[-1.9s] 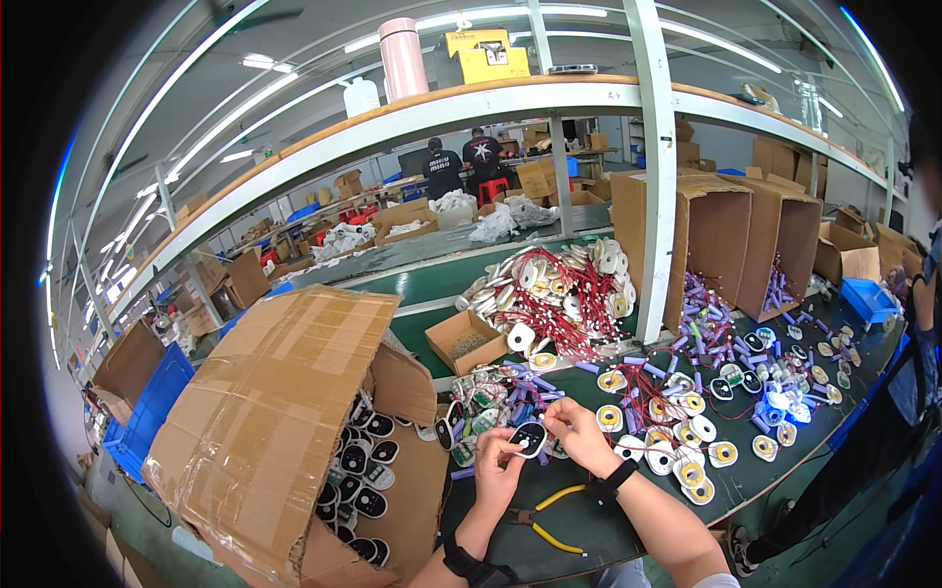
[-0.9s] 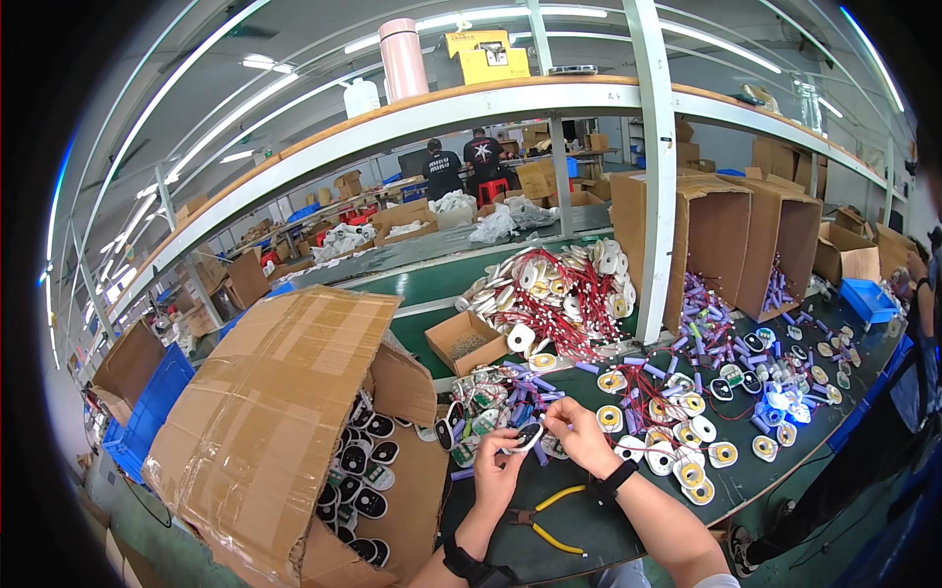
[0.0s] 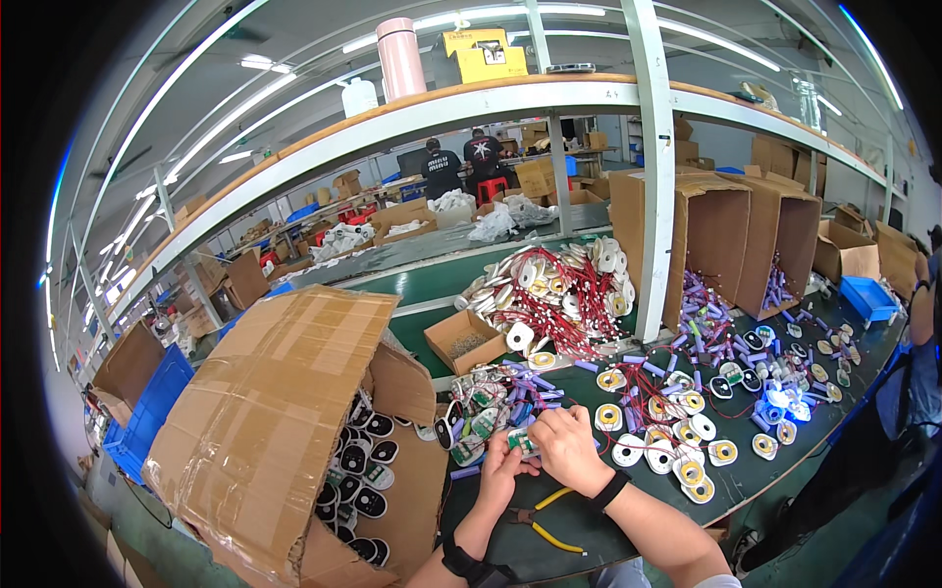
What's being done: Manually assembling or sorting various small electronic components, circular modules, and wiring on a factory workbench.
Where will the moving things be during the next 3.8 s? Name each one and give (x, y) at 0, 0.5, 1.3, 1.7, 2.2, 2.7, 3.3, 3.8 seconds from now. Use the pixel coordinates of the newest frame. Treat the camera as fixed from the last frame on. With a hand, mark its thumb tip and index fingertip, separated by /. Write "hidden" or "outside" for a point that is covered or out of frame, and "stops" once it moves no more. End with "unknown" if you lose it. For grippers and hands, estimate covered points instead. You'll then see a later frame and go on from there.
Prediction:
white and yellow LED ring module: (608, 417) (608, 417) (608, 417) (608, 417) (608, 417) (606, 407) (604, 396) (576, 389)
left hand: (519, 447)/(521, 434) (521, 444)/(522, 437) (518, 446)/(520, 442) (515, 444)/(522, 439) (511, 443)/(517, 437) stops
right hand: (543, 439)/(538, 435) (536, 454)/(537, 441) (533, 456)/(529, 446) (529, 454)/(531, 441) (527, 453)/(529, 436) (597, 416)/(607, 403) (615, 388)/(609, 398) (596, 384)/(587, 385)

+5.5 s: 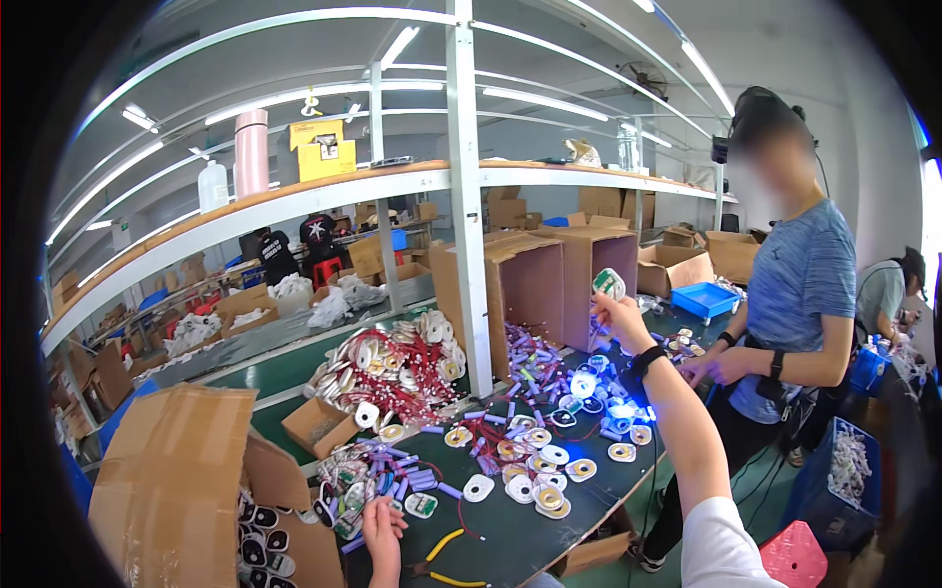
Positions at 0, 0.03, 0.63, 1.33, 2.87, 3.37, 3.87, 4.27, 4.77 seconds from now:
white and yellow LED ring module: (583, 385) (593, 380) (626, 384) stops
right hand: (596, 297)/(592, 304) (605, 291)/(602, 297) (556, 388)/(565, 388) (430, 472)/(430, 465) (398, 504)/(404, 503) (397, 506)/(404, 505) (395, 507)/(402, 506) stops

